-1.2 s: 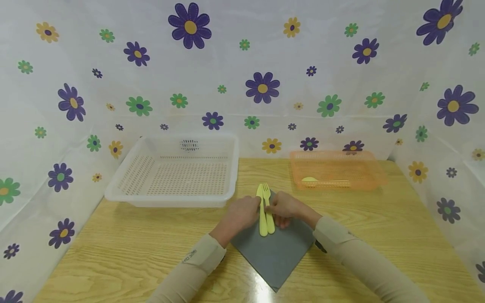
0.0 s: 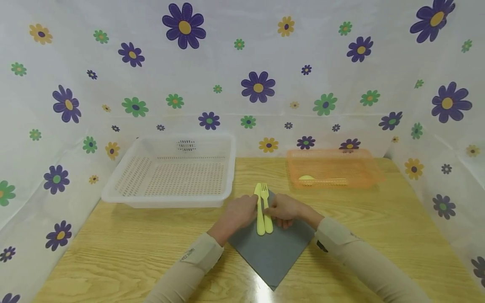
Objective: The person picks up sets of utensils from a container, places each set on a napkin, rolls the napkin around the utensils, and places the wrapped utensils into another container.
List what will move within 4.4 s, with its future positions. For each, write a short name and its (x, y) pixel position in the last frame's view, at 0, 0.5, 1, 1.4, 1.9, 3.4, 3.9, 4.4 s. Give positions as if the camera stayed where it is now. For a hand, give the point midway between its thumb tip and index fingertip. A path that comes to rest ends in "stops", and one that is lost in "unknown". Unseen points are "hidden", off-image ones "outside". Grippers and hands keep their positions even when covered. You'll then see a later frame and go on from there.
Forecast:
yellow plastic spoon: (323, 181) (323, 181) (323, 181) (323, 181) (323, 181) hidden hidden (322, 163)
left hand: (246, 206) (247, 202) (254, 199) (265, 190) (272, 182) (281, 180) stops
right hand: (262, 213) (265, 212) (269, 205) (282, 184) (306, 167) unknown

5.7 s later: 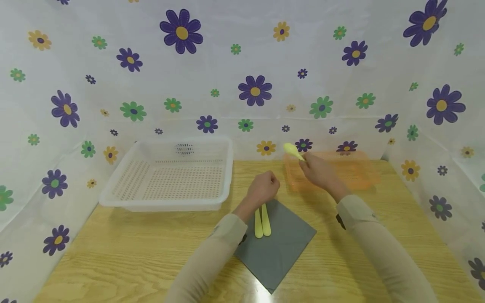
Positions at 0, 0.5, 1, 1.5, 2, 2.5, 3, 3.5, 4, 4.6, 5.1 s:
yellow plastic spoon: (304, 161) (292, 166) (279, 185) (273, 204) (272, 208) stops
left hand: (266, 181) (260, 183) (253, 188) (247, 194) (244, 202) (247, 207) (246, 209) (244, 215) (241, 236) (241, 250) (241, 250)
right hand: (290, 163) (280, 166) (266, 184) (266, 200) (263, 204) (263, 206) (264, 205) (266, 209) (270, 229) (279, 249) (277, 246)

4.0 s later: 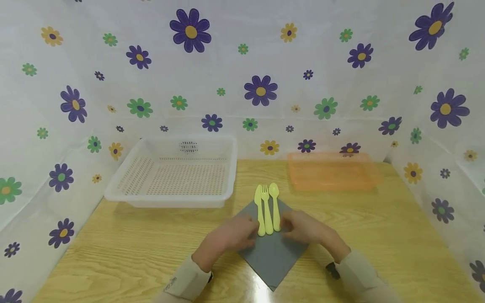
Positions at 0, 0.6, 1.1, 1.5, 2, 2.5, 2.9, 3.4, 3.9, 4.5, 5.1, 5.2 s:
gray cloth napkin: (271, 238) (271, 238) (270, 238) (270, 236) (271, 230) (269, 224) stops
left hand: (244, 233) (244, 248) (244, 247) (246, 242) (247, 229) (241, 227) (241, 223) (243, 224) (242, 221) (245, 229) stops
right hand: (273, 228) (282, 248) (279, 245) (280, 238) (280, 240) (283, 225) (284, 224) (283, 224) (281, 231) (280, 231) (276, 229) (275, 226)

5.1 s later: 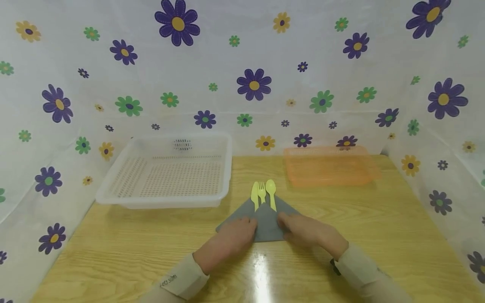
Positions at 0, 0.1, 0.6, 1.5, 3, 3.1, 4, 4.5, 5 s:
left hand: (243, 227) (243, 226) (244, 224) (246, 217) (260, 215) (262, 215) (261, 212) stops
right hand: (273, 226) (272, 223) (271, 216) (266, 218) (276, 222) (275, 223) (295, 223) stops

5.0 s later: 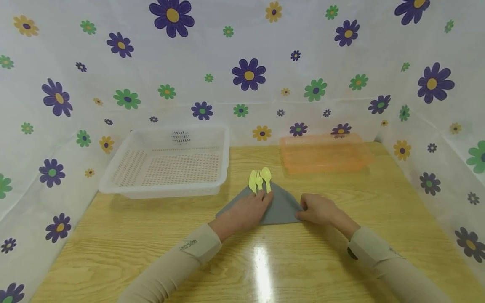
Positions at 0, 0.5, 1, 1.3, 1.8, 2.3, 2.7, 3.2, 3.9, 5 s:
yellow plastic spoon: (268, 189) (268, 189) (268, 189) (268, 189) (268, 189) (268, 189) (268, 189) (268, 189) (268, 189) (262, 179)
gray cloth napkin: (270, 208) (268, 208) (258, 207) (257, 208) (257, 207) (257, 207) stops
left hand: (259, 199) (259, 199) (257, 202) (253, 206) (256, 197) (249, 198) (244, 214) (241, 211) stops
right hand: (289, 209) (282, 195) (266, 200) (259, 202) (259, 214) (258, 216) (255, 218) (260, 217) (258, 220) (254, 208)

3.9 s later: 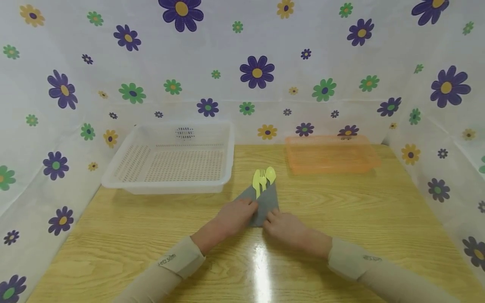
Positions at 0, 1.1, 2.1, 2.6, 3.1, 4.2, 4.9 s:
left hand: (244, 210) (243, 209) (243, 216) (244, 217) (244, 216) (247, 219) (222, 209)
right hand: (262, 221) (258, 207) (252, 210) stops

